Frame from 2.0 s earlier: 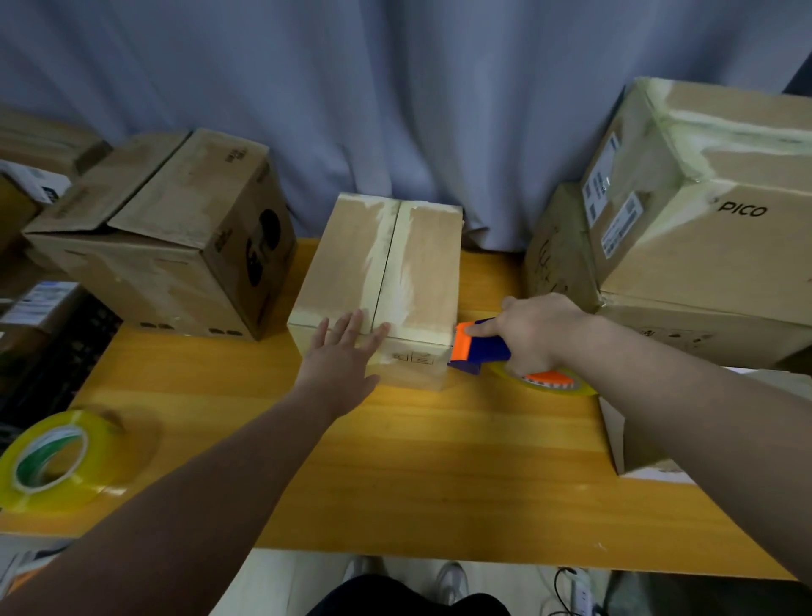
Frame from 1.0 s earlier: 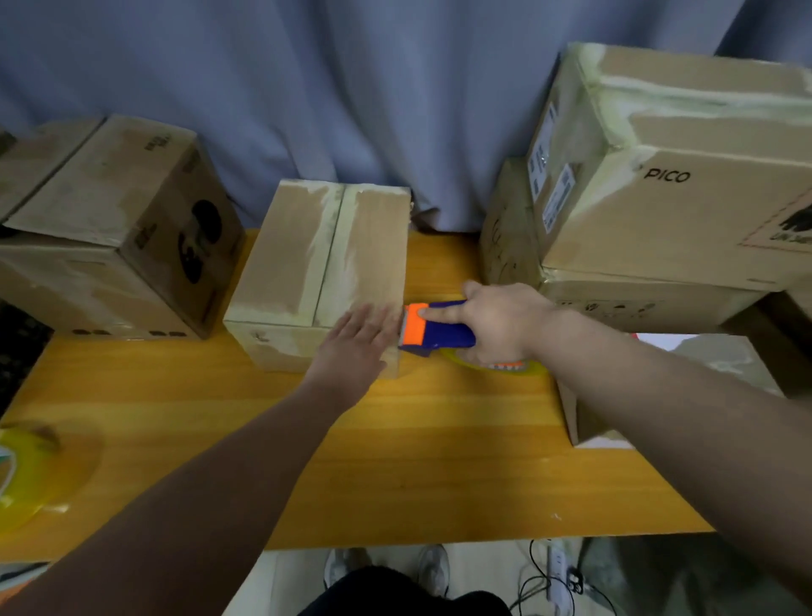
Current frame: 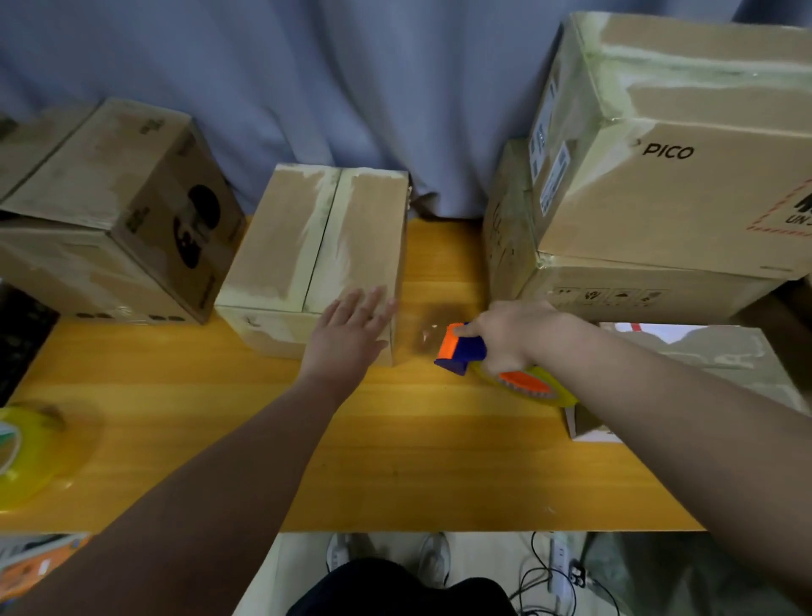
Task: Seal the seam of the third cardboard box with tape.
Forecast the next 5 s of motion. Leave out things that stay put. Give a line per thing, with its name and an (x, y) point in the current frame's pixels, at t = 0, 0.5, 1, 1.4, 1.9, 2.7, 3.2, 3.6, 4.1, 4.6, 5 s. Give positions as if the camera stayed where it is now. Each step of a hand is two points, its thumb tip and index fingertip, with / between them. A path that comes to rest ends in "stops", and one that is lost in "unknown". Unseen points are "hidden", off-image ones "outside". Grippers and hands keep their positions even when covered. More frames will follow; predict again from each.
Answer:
blue and orange tape dispenser with tape roll: (505, 363) (468, 387) (480, 381) (456, 385) (445, 383) stops
left hand: (384, 339)/(391, 291) (383, 327)/(390, 301) (379, 341)/(388, 298) (369, 350)/(383, 298) (348, 335)/(362, 293) (345, 339)/(359, 296) (342, 329)/(361, 298) (346, 342)/(361, 296) (282, 319)/(298, 274) (267, 317)/(291, 291) (261, 322)/(276, 282)
right hand: (487, 360)/(451, 327) (441, 375)/(448, 366) (477, 367)/(497, 352) (466, 370)/(474, 359) (404, 344)/(413, 315) (355, 372)/(402, 318) (378, 343)/(404, 280) (367, 334)/(384, 262) (371, 330)/(374, 304) (353, 317)/(366, 281) (278, 316)/(297, 278)

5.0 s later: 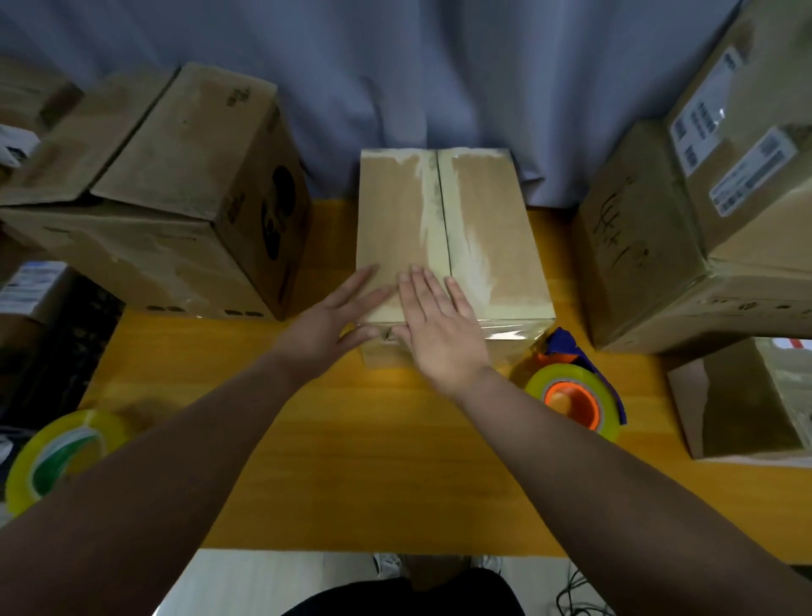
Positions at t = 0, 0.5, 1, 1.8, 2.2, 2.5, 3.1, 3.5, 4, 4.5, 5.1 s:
small taped cardboard box: (448, 253) (448, 251) (448, 253) (445, 251) (444, 250) (441, 251) (446, 256) (433, 274) (436, 279) (409, 274) (401, 283)
left hand: (378, 328)/(391, 282) (405, 311)/(396, 277) (432, 325)/(413, 276) (501, 327)/(507, 262) (555, 317)/(547, 254) (536, 322)/(537, 258) (384, 333)/(403, 279) (403, 376)/(409, 351) (440, 345)/(453, 290) (355, 357)/(344, 287) (394, 374)/(414, 312)
right hand: (393, 321)/(405, 276) (400, 318)/(405, 266) (464, 315)/(474, 264) (509, 335)/(516, 273) (543, 292)/(535, 280) (541, 297)/(535, 289) (550, 294)/(543, 305) (497, 294)/(540, 321) (513, 326)/(528, 315) (491, 280)/(530, 291) (494, 312)/(494, 282)

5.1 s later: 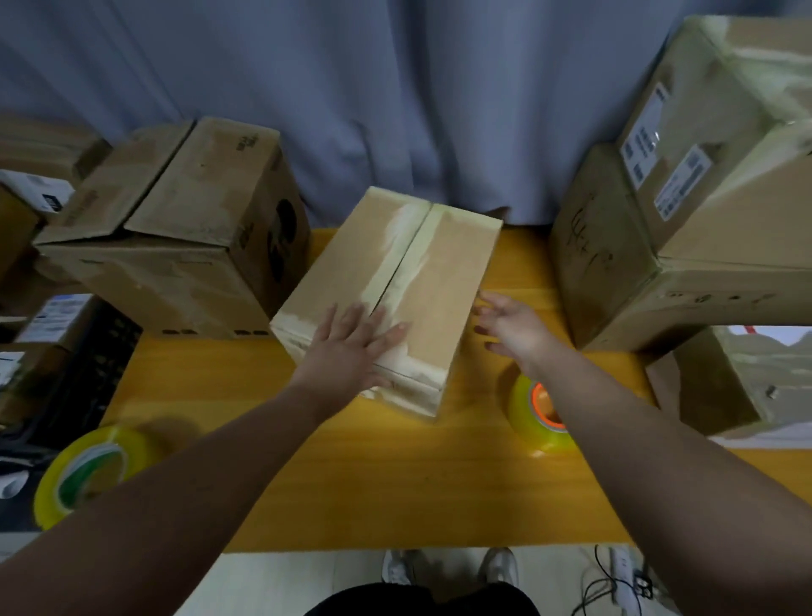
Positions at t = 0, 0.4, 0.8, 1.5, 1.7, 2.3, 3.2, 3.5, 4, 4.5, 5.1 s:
small taped cardboard box: (393, 296) (440, 285) (466, 283) stops
blue and orange tape dispenser with tape roll: (543, 400) (552, 394) (592, 415) (571, 350) (552, 353) (533, 364) (538, 318) (538, 315) (540, 318) (541, 324) (541, 325)
left hand: (390, 375)/(405, 318) (475, 353)/(482, 302) (510, 347)/(517, 299) (569, 274)/(542, 325) (523, 296)/(520, 323) (446, 306)/(443, 327) (359, 332)/(335, 351) (362, 333)/(337, 353) (359, 329)/(336, 348) (361, 346)/(339, 370) (358, 340)/(336, 362)
right hand: (478, 316)/(477, 291) (556, 398)/(576, 348) (599, 417)/(625, 389) (553, 376)/(577, 310) (536, 380)/(554, 306) (506, 381)/(522, 289) (517, 335)/(461, 295) (521, 337)/(466, 295) (522, 337)/(463, 294) stops

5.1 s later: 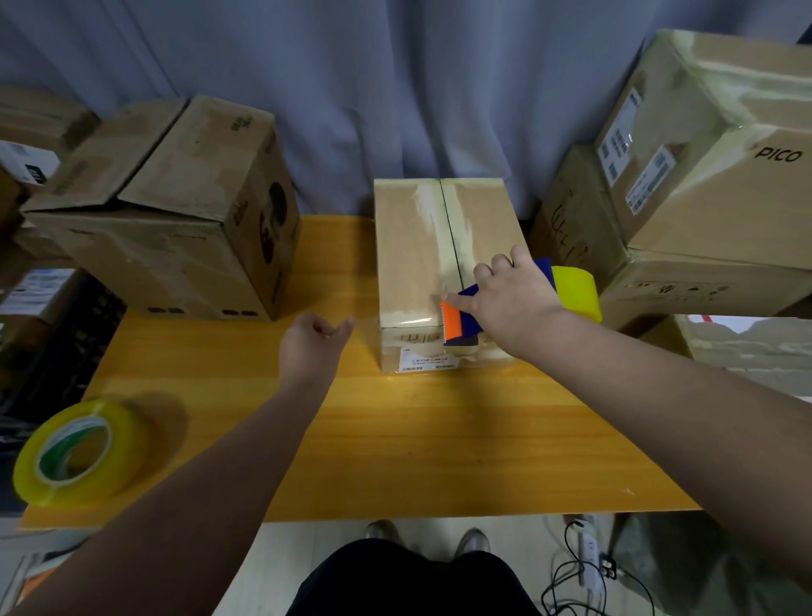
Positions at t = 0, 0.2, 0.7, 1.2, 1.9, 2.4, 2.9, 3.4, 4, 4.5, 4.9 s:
small taped cardboard box: (448, 268) (448, 268) (448, 268) (448, 268) (448, 268) (445, 269) (451, 265) (454, 270) (455, 270) (432, 264) (425, 262)
blue and orange tape dispenser with tape roll: (521, 302) (522, 303) (521, 304) (521, 305) (522, 306) (522, 306) (517, 313) (549, 307) (564, 315) (504, 319) (513, 314)
left hand: (349, 317)/(328, 337) (354, 321)/(336, 342) (375, 334)/(375, 366) (340, 316)/(360, 321) (390, 344)/(406, 290) (390, 336)/(414, 301) (428, 359)/(423, 297) (423, 357)/(430, 293) (483, 358)/(460, 294) (436, 337)/(436, 284) (427, 338)/(443, 283)
right hand: (504, 321)/(445, 277) (504, 324)/(446, 277) (499, 325)/(445, 278) (501, 328)/(449, 279) (494, 323)/(445, 278) (494, 325)/(451, 278) (492, 326)/(440, 282) (539, 310)/(473, 278) (571, 318)/(512, 298) (507, 316)/(480, 299) (509, 313)/(464, 282)

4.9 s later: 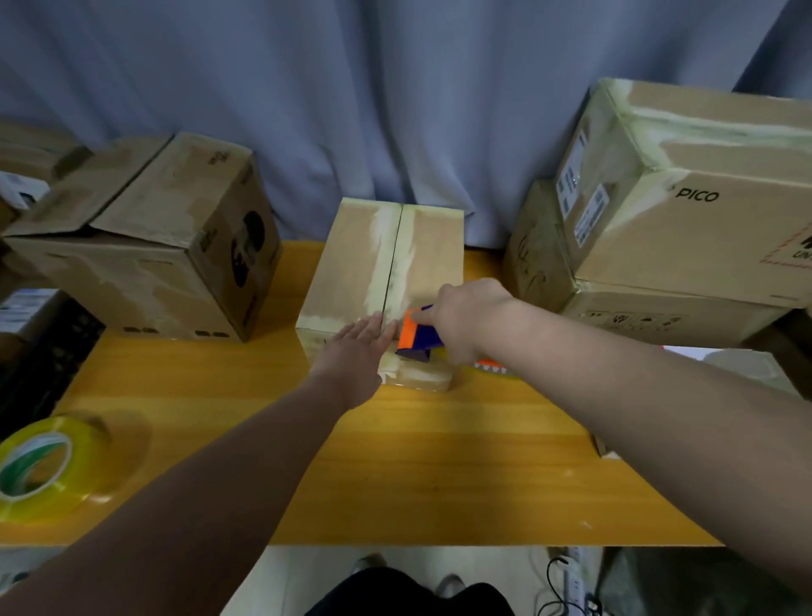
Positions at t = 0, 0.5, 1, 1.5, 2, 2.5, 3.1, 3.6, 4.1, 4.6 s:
small taped cardboard box: (386, 288) (390, 290) (394, 291) (396, 288) (400, 289) (404, 294) (405, 290) (399, 292) (392, 326) (387, 336)
blue and orange tape dispenser with tape roll: (454, 340) (516, 348) (519, 354) (519, 356) (541, 347) (626, 356) (550, 404) (524, 409) (506, 417) (497, 453)
left hand: (380, 363)/(397, 309) (385, 364)/(398, 309) (389, 371)/(397, 312) (412, 357)/(420, 305) (446, 368)/(453, 314) (447, 365)/(452, 313) (445, 353)/(453, 313) (447, 351)/(444, 332) (453, 359)/(443, 325) (434, 350)/(441, 315)
right hand: (449, 340)/(411, 309) (512, 350)/(463, 314) (509, 355)/(465, 316) (507, 352)/(474, 324) (514, 357)/(475, 304) (601, 371)/(553, 319) (531, 400)/(509, 377) (511, 382)/(517, 364) (504, 367)/(511, 352) (484, 360)/(489, 334)

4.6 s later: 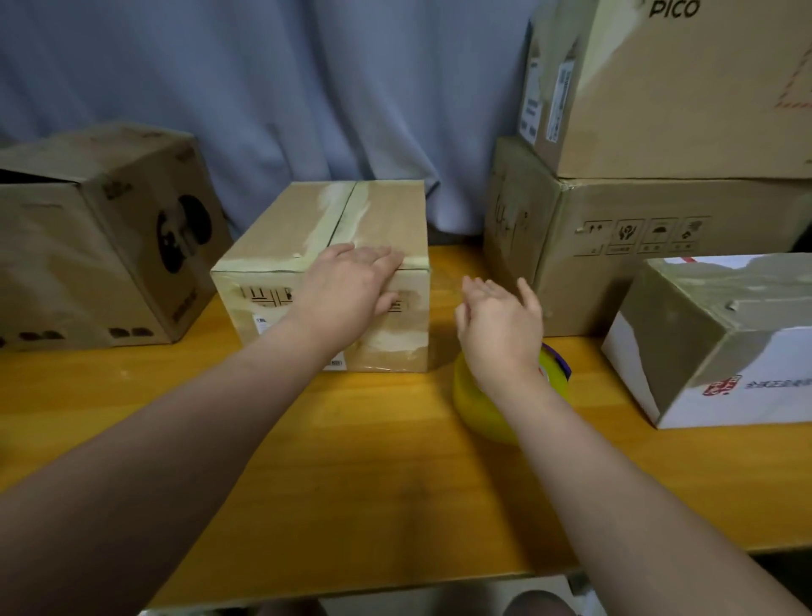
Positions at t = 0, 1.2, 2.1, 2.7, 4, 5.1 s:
small taped cardboard box: (332, 267) (328, 269) (328, 270) (326, 268) (338, 277) (356, 273)
left hand: (398, 287)/(402, 241) (395, 277)/(403, 237) (396, 276)/(405, 234) (400, 273)/(387, 243) (281, 271)/(293, 245) (315, 270)/(294, 275)
right hand: (465, 295)/(469, 269) (422, 351)/(424, 298) (417, 333)/(420, 284) (409, 281)/(400, 252) (352, 240)/(346, 206) (354, 313)/(375, 250)

